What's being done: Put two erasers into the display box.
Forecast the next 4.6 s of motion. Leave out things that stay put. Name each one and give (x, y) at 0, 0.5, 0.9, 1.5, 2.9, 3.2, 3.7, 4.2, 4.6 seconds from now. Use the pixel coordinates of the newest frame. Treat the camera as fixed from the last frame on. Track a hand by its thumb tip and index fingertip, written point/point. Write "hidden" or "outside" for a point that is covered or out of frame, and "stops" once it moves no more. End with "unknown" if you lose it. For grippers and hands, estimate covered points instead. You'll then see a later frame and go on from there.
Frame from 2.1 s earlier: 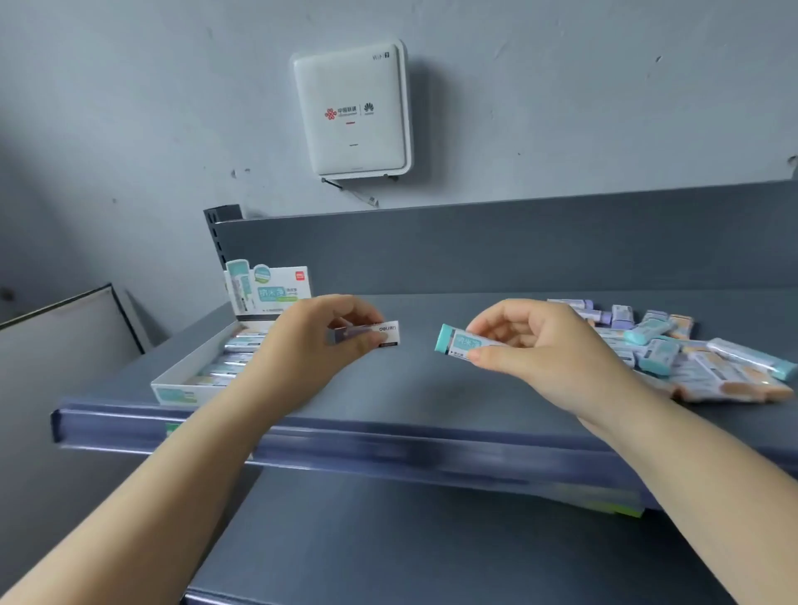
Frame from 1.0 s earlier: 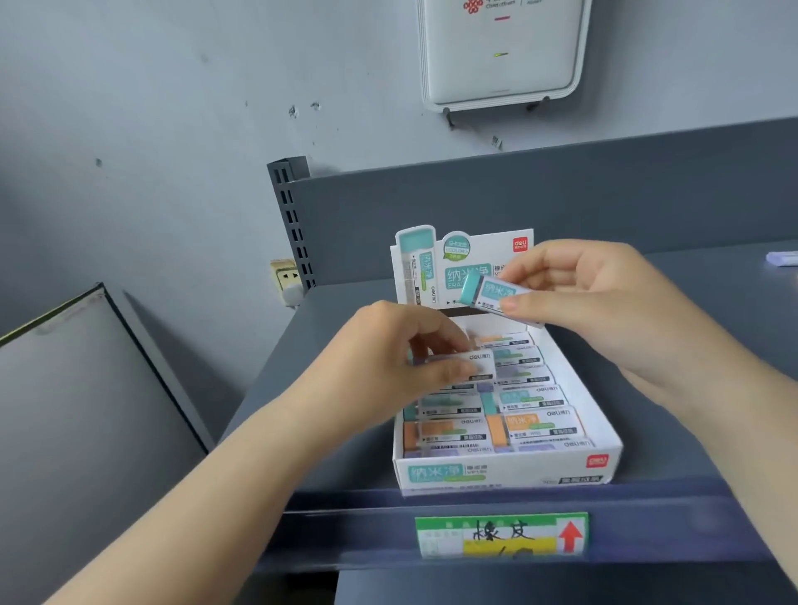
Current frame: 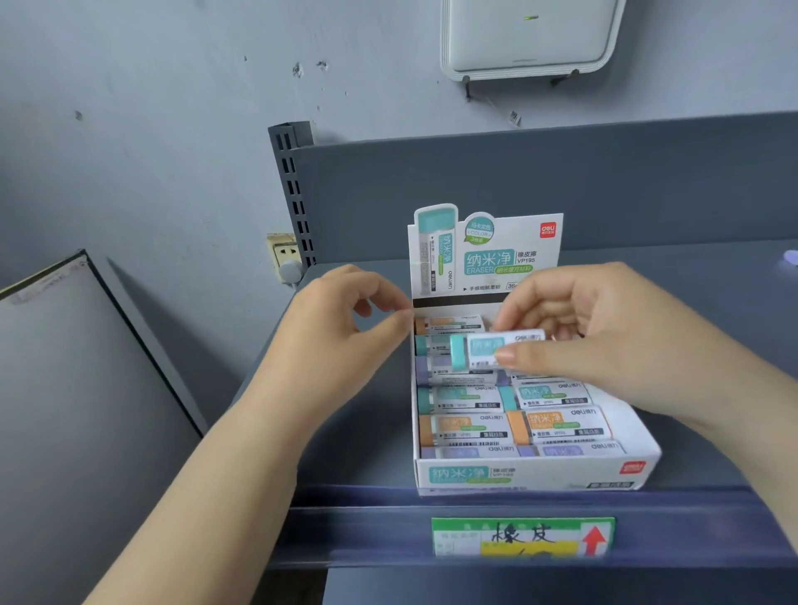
teal eraser in sleeve: (496, 349) (458, 393) stops
left hand: (414, 306)/(420, 313) (423, 322)/(428, 329) (436, 311)/(432, 309) outside/(778, 375) outside outside outside outside outside
right hand: (487, 367)/(487, 344) (444, 398)/(460, 388) (484, 341)/(499, 346) outside outside outside outside outside outside

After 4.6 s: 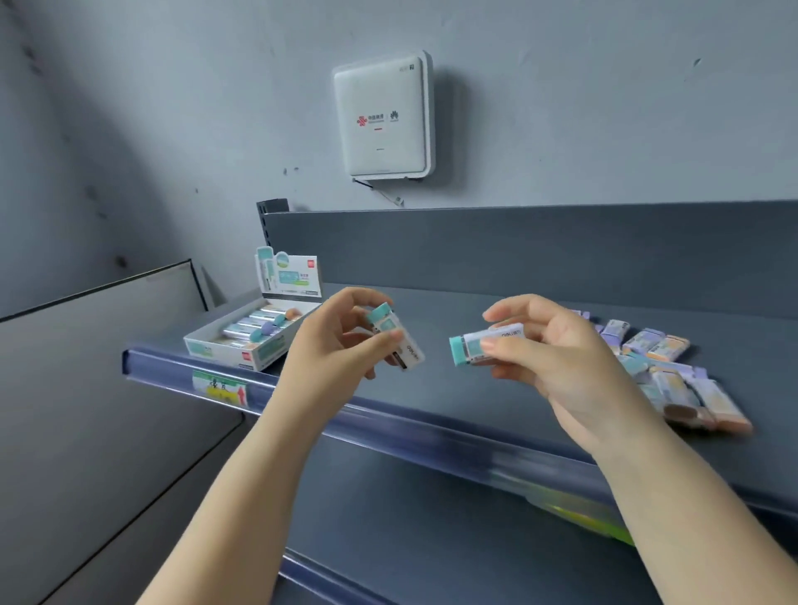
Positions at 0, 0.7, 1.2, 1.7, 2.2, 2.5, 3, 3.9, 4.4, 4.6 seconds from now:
teal eraser in sleeve: (397, 336) (171, 351) (200, 298) (230, 287) (240, 287) (238, 291) (234, 292) (254, 332) (257, 332) hidden
teal eraser in sleeve: (486, 344) (269, 343) (262, 294) (277, 296) (284, 310) (285, 320) (277, 317) (262, 312) hidden hidden
left hand: (401, 332)/(395, 312) (188, 345)/(171, 334) (212, 295)/(198, 289) (241, 285)/(225, 284) (246, 284)/(236, 285) (246, 286)/(235, 289) (235, 290)/(237, 290) (252, 297)/(248, 305) (262, 301)/(273, 295) (286, 308)/(300, 309)
right hand: (480, 340)/(481, 323) (276, 341)/(275, 337) (261, 294)/(268, 291) (273, 298)/(277, 295) (281, 309)/(282, 305) (278, 314)/(283, 315) (244, 315)/(255, 290) (254, 336)/(261, 332) (295, 308)/(312, 307) (320, 323)/(337, 322)

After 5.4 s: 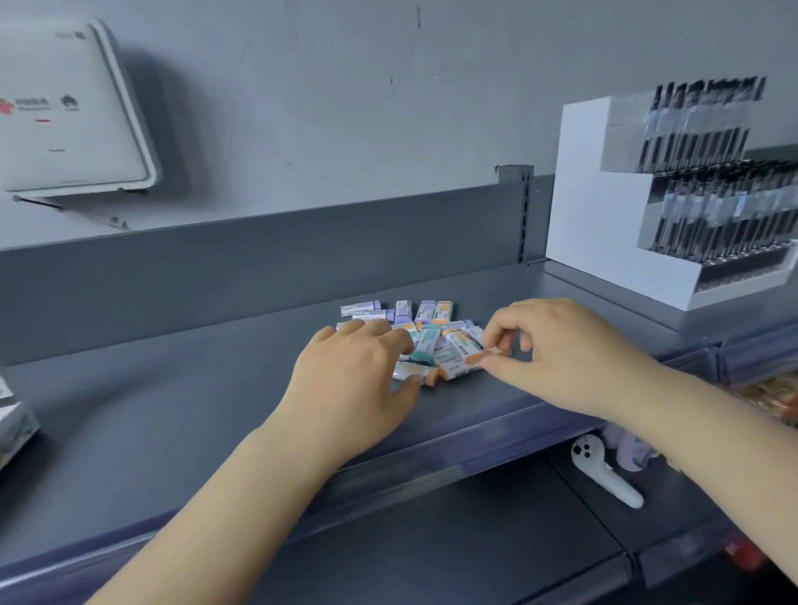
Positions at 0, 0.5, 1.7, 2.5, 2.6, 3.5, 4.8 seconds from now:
teal eraser in sleeve: (426, 344) (426, 344) (434, 314) (377, 353) (351, 367) outside outside
orange eraser in sleeve: (464, 344) (464, 344) (488, 298) (458, 322) (435, 331) outside outside
left hand: (422, 364)/(414, 344) (439, 340)/(424, 337) (442, 316)/(437, 299) (400, 354)/(394, 336) (371, 362)/(367, 347) outside outside
right hand: (474, 354)/(479, 352) (450, 346)/(473, 326) (483, 302)/(478, 295) (450, 330)/(442, 315) (425, 338)/(418, 321) outside outside

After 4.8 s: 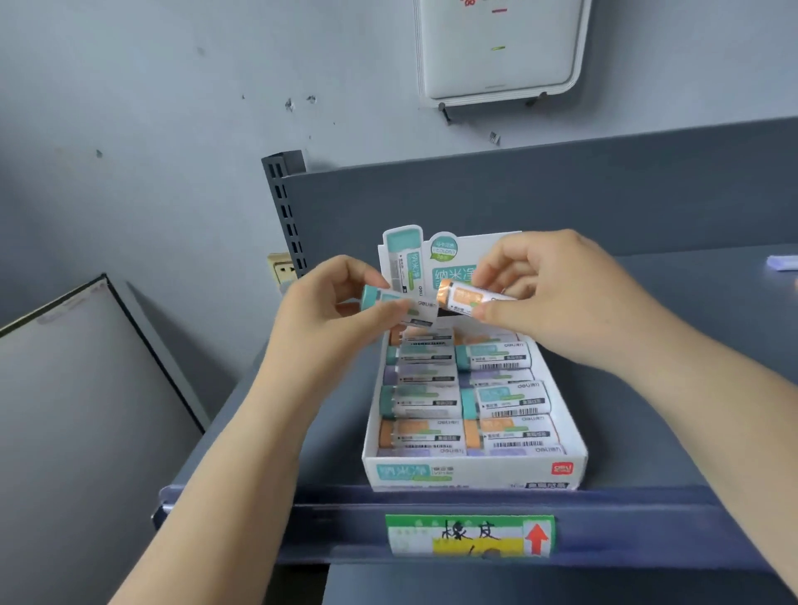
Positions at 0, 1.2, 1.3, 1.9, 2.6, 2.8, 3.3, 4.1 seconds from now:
teal eraser in sleeve: (400, 307) (396, 334) (397, 335) (430, 354) (429, 328) (422, 339) (424, 338) hidden
orange eraser in sleeve: (475, 301) (488, 337) (486, 337) hidden hidden hidden hidden hidden
left hand: (405, 301)/(384, 298) (400, 324)/(395, 323) (401, 326)/(393, 324) (442, 352)/(427, 331) (377, 309)/(384, 319) (377, 310)/(385, 322) (390, 322)/(395, 332) (518, 324)/(505, 295)
right hand: (459, 302)/(468, 291) (488, 319)/(473, 324) (466, 349)/(459, 339) (447, 375)/(442, 349) (437, 318)/(439, 314) (426, 331)/(429, 329) (438, 322)/(430, 320) (602, 326)/(582, 314)

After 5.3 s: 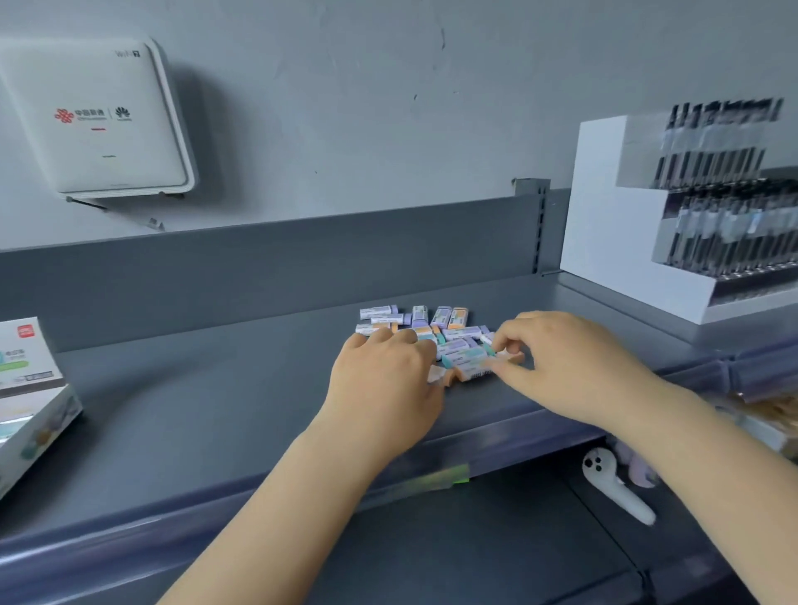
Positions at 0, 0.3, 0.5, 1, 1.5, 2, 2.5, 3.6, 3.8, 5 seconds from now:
orange eraser in sleeve: hidden (488, 364) (488, 364) (492, 367) (492, 366) (437, 349) (228, 432) outside outside outside
orange eraser in sleeve: hidden (504, 347) (504, 347) (522, 348) (549, 347) (521, 321) (325, 388) outside outside outside
left hand: (444, 363)/(435, 352) (484, 340)/(470, 325) (492, 343)/(481, 327) (516, 353)/(500, 348) (516, 362)/(505, 354) (459, 351)/(466, 334) (257, 411)/(227, 400) outside outside outside
right hand: (486, 351)/(484, 342) (498, 332)/(499, 327) (495, 339)/(498, 332) (526, 333)/(495, 337) (535, 358)/(528, 347) (504, 333)/(509, 319) (310, 399)/(308, 389) outside outside outside

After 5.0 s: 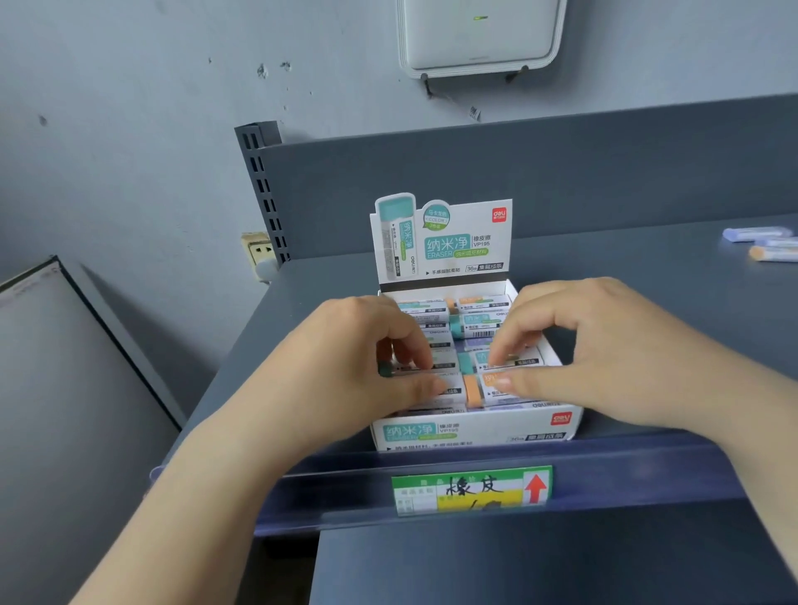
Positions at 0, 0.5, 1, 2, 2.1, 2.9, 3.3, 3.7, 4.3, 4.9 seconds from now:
orange eraser in sleeve: (426, 390) (426, 395) hidden hidden hidden hidden hidden hidden hidden (774, 385)
orange eraser in sleeve: (505, 385) (505, 390) hidden hidden hidden hidden hidden hidden hidden (766, 379)
left hand: (449, 383)/(434, 373) (451, 383)/(445, 383) (673, 306)/(650, 274) outside outside outside outside outside outside outside
right hand: (485, 388)/(488, 385) (478, 379)/(495, 379) (698, 307)/(694, 286) outside outside outside outside outside outside outside

